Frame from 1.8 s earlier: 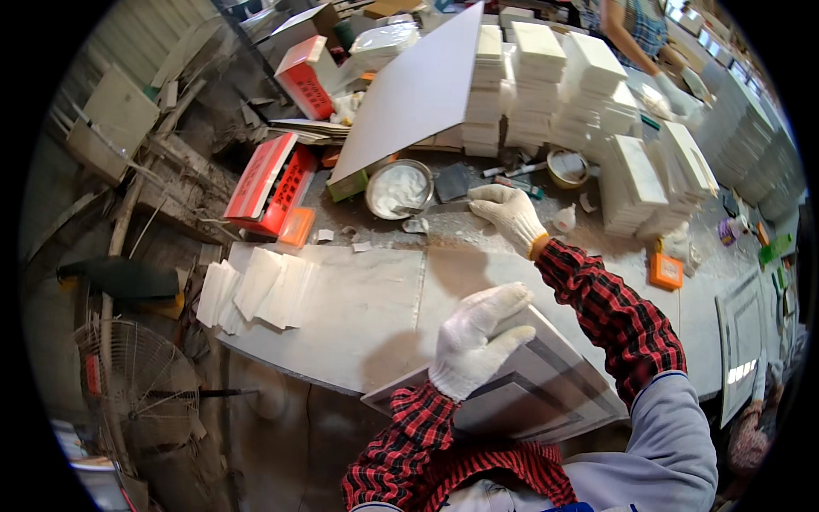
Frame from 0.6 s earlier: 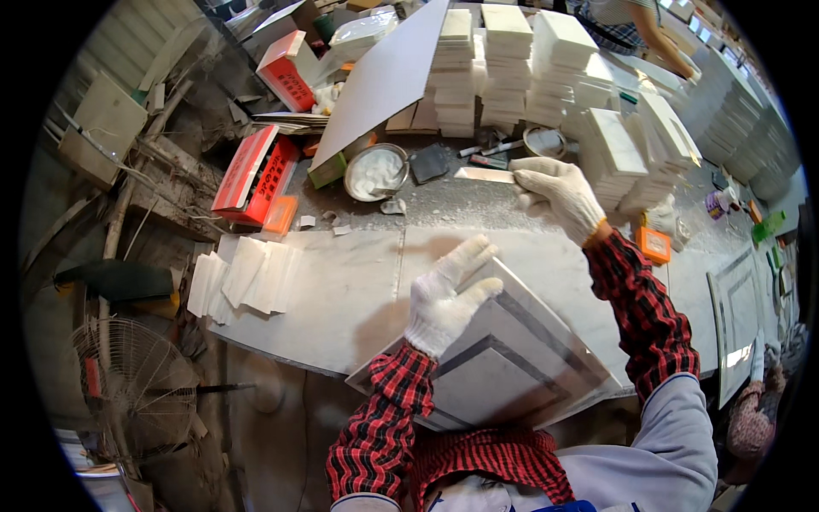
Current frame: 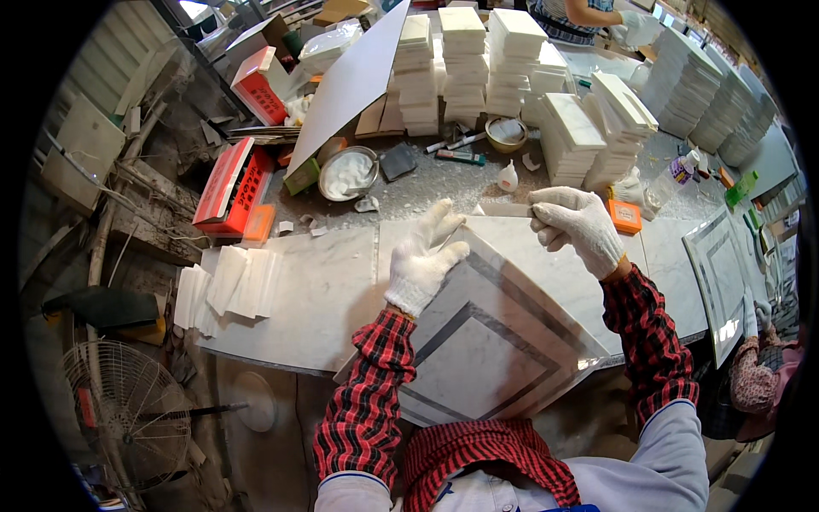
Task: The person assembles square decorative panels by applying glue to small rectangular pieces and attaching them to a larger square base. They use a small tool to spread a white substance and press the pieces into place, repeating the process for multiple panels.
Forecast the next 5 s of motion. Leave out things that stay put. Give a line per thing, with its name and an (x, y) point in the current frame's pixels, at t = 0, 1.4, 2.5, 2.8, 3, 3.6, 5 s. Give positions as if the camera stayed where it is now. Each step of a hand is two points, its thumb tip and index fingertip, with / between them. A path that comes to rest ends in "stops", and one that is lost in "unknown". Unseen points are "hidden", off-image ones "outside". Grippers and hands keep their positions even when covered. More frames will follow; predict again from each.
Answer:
thin metal scraper blade: (507, 210) (489, 213) (424, 169) (361, 169) (359, 181) stops
small white glue squeeze bottle: (508, 178) (508, 178) (508, 178) (508, 178) (508, 178) (508, 178) (513, 225)
left hand: (465, 250)/(442, 206) (462, 250)/(444, 205) (470, 251)/(457, 211) (467, 259)/(457, 223) (466, 260)/(457, 222) (464, 260)/(447, 220) unknown
right hand: (541, 205)/(532, 201) (529, 212)/(520, 203) (458, 170)/(452, 166) (381, 170)/(380, 164) (382, 184)/(382, 167) (514, 196)/(529, 177) (518, 223)/(516, 218)

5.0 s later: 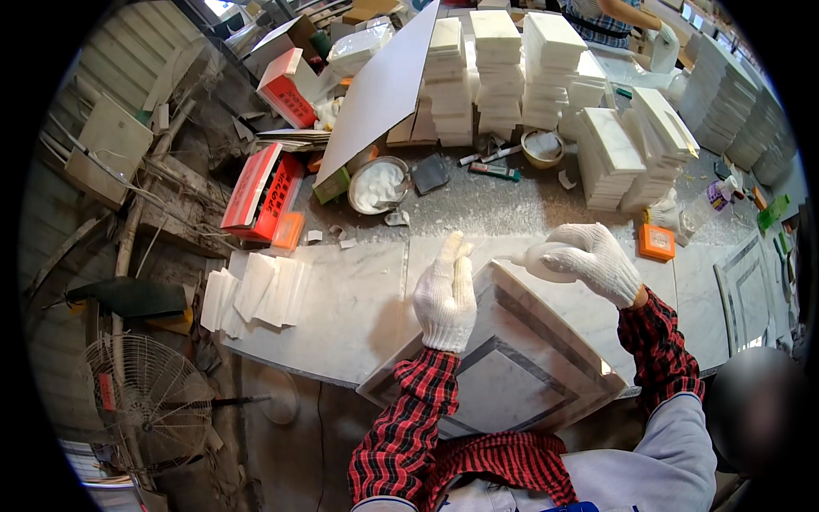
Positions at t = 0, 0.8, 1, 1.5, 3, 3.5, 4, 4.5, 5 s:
square marble panel with grey inlay borders: hidden (493, 367) (494, 367) (493, 367) (509, 387) (501, 374) (507, 371) (479, 369) (478, 369)
small white glue squeeze bottle: (545, 262) (542, 262) (543, 262) (544, 258) (539, 207) stops
right hand: (550, 261)/(549, 249) (546, 259)/(548, 250) (547, 259)/(549, 250) (548, 255)/(549, 249) (624, 298)/(633, 279) (543, 423)/(539, 413) (528, 421)/(523, 418) (517, 433)/(510, 436) (520, 437)/(508, 436)

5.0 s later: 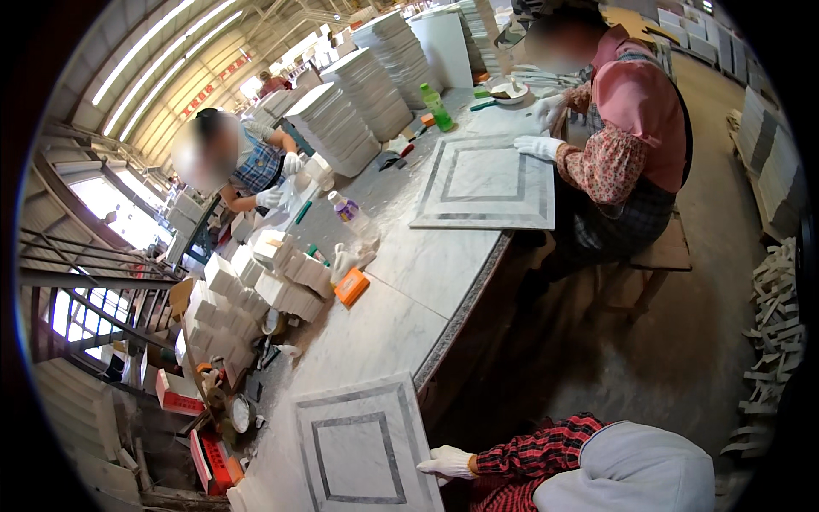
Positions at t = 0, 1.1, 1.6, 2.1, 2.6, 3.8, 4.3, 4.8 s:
square marble panel with grey inlay borders: (358, 454) (381, 435) (381, 433) (381, 436) (373, 419) stops
left hand: outside (428, 490)/(434, 481) (400, 511)/(408, 502) outside (382, 511)/(374, 509) (378, 508)/(372, 508) stops
right hand: (418, 465)/(424, 470) (478, 437)/(483, 449) (479, 437)/(486, 450) (474, 436)/(485, 450) (458, 393)/(465, 408) (455, 402)/(458, 412) stops

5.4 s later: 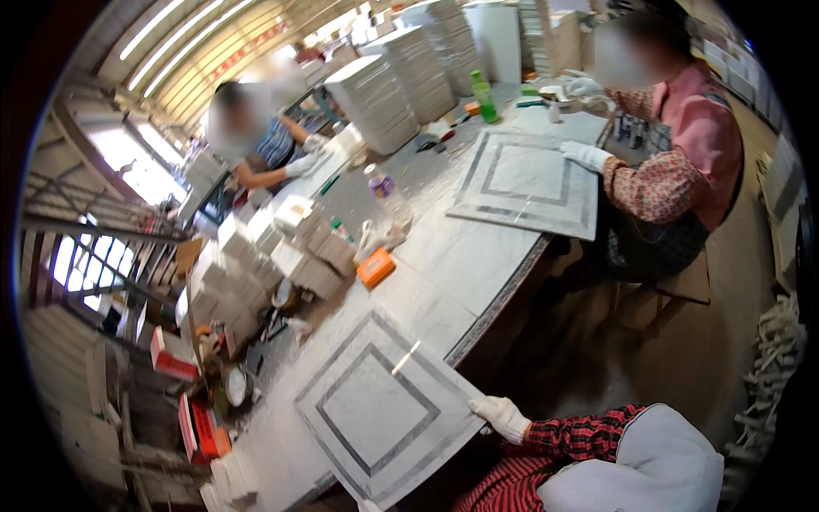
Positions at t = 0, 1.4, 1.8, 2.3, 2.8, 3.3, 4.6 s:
square marble panel with grey inlay borders: (377, 410) (404, 395) (388, 409) (371, 408) stops
thin metal scraper blade: hidden hidden hidden (241, 387) (244, 392) (273, 375) (304, 403)
left hand: (366, 500)/(360, 498) (369, 443)/(356, 419) (363, 429)/(347, 409) (360, 424)/(347, 406) (357, 425)/(347, 411) (348, 411)/(337, 393) (319, 457)/(304, 450)
right hand: (471, 403)/(472, 414) (510, 393)/(511, 388) (422, 355)/(424, 345) (277, 386)/(276, 375) (253, 393)/(247, 379) (278, 369)/(283, 365) (316, 406)/(320, 402)

